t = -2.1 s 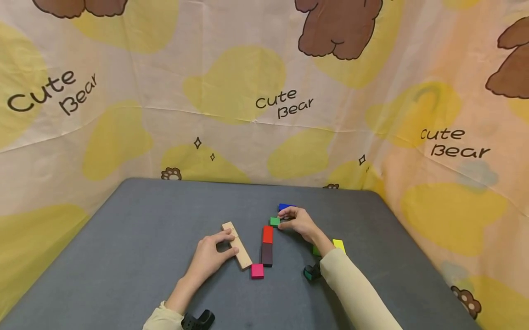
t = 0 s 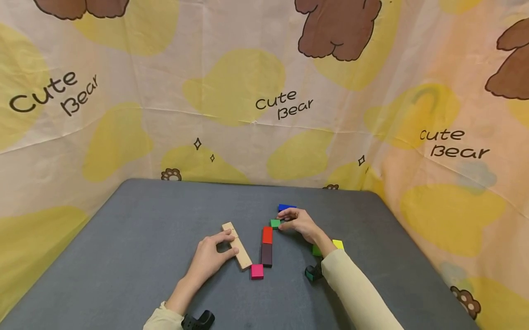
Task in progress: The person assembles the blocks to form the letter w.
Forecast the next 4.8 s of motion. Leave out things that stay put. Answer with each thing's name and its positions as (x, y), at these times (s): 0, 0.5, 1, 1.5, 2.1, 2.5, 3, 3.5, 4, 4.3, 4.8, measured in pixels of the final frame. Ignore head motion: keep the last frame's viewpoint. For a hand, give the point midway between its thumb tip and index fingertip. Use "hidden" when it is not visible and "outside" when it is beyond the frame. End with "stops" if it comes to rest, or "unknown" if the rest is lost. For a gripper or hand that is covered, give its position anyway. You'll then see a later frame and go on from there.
blue rectangular block: (284, 207) (284, 207) (284, 207) (286, 210) (285, 211) (285, 212) (287, 213) (296, 216) (294, 235) (288, 243) (287, 238)
right hand: (275, 222) (285, 210) (298, 204) (294, 208) (285, 211) (284, 211) (286, 212) (296, 215) (293, 234) (286, 242) (285, 237)

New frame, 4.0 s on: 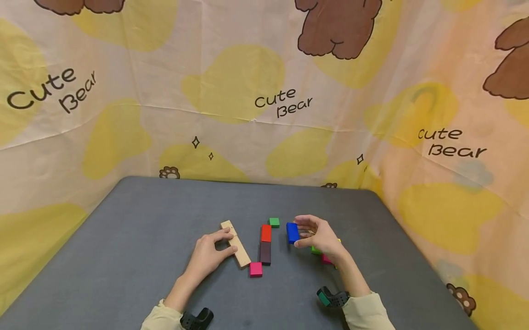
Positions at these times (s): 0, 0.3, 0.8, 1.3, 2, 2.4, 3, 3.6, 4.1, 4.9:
right hand: (291, 232) (284, 240) (284, 235) (284, 233) (283, 232) (284, 233) (291, 223) (314, 228) stops

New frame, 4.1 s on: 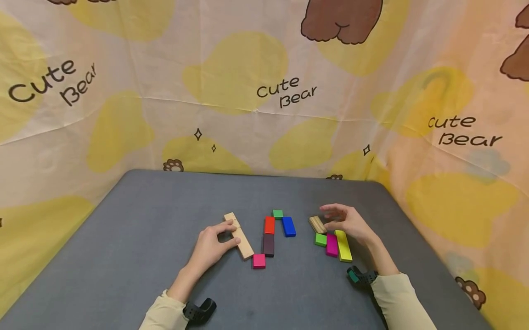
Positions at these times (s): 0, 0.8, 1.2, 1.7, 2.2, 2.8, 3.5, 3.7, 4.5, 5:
short striped wooden block: (317, 225) (317, 225) (317, 225) (318, 226) (318, 226) (318, 226) (318, 225) (318, 225) (310, 226) (300, 238)
right hand: (321, 219) (318, 222) (318, 223) (316, 225) (315, 227) (315, 227) (316, 225) (316, 225) (306, 224) (296, 235)

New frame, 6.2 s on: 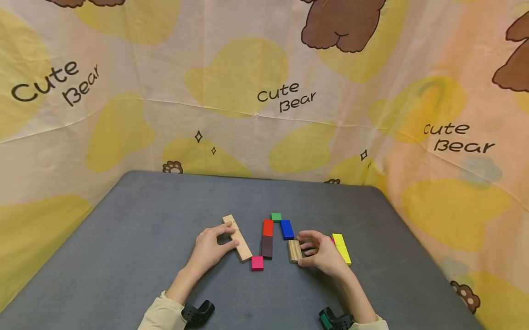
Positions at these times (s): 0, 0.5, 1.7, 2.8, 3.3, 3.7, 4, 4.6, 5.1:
lime green square block: (317, 245) (317, 245) (317, 245) (317, 245) (316, 245) (316, 247) (316, 248) (315, 247) (310, 258)
right hand: (295, 249) (293, 246) (292, 246) (314, 244) (313, 246) (313, 249) (312, 249) (313, 248) (306, 256)

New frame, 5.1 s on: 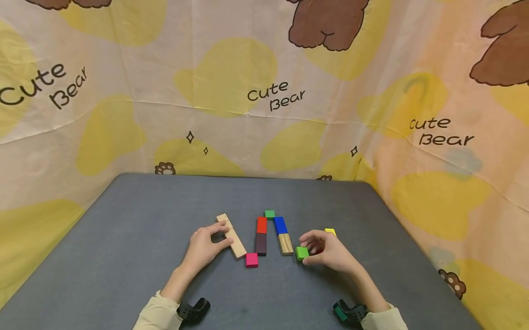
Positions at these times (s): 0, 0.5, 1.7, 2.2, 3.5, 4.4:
right hand: (298, 252) (296, 256) (294, 256) (293, 257) (319, 238) (327, 240)

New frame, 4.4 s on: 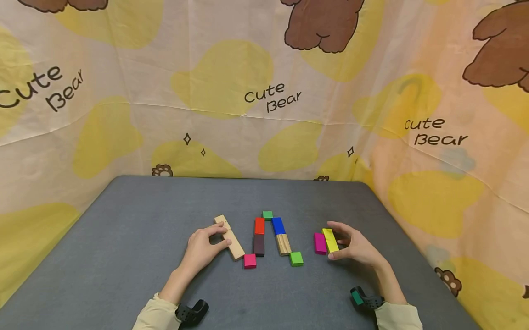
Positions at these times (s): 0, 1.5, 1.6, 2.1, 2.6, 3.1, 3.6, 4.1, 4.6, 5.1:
long yellow block: (331, 241) (331, 237) (330, 236) (325, 231) (311, 231) (305, 235) (304, 240) stops
right hand: (325, 240) (327, 236) (326, 235) (321, 231) (307, 231) (300, 235) (302, 238) (302, 239) (310, 231) (317, 236)

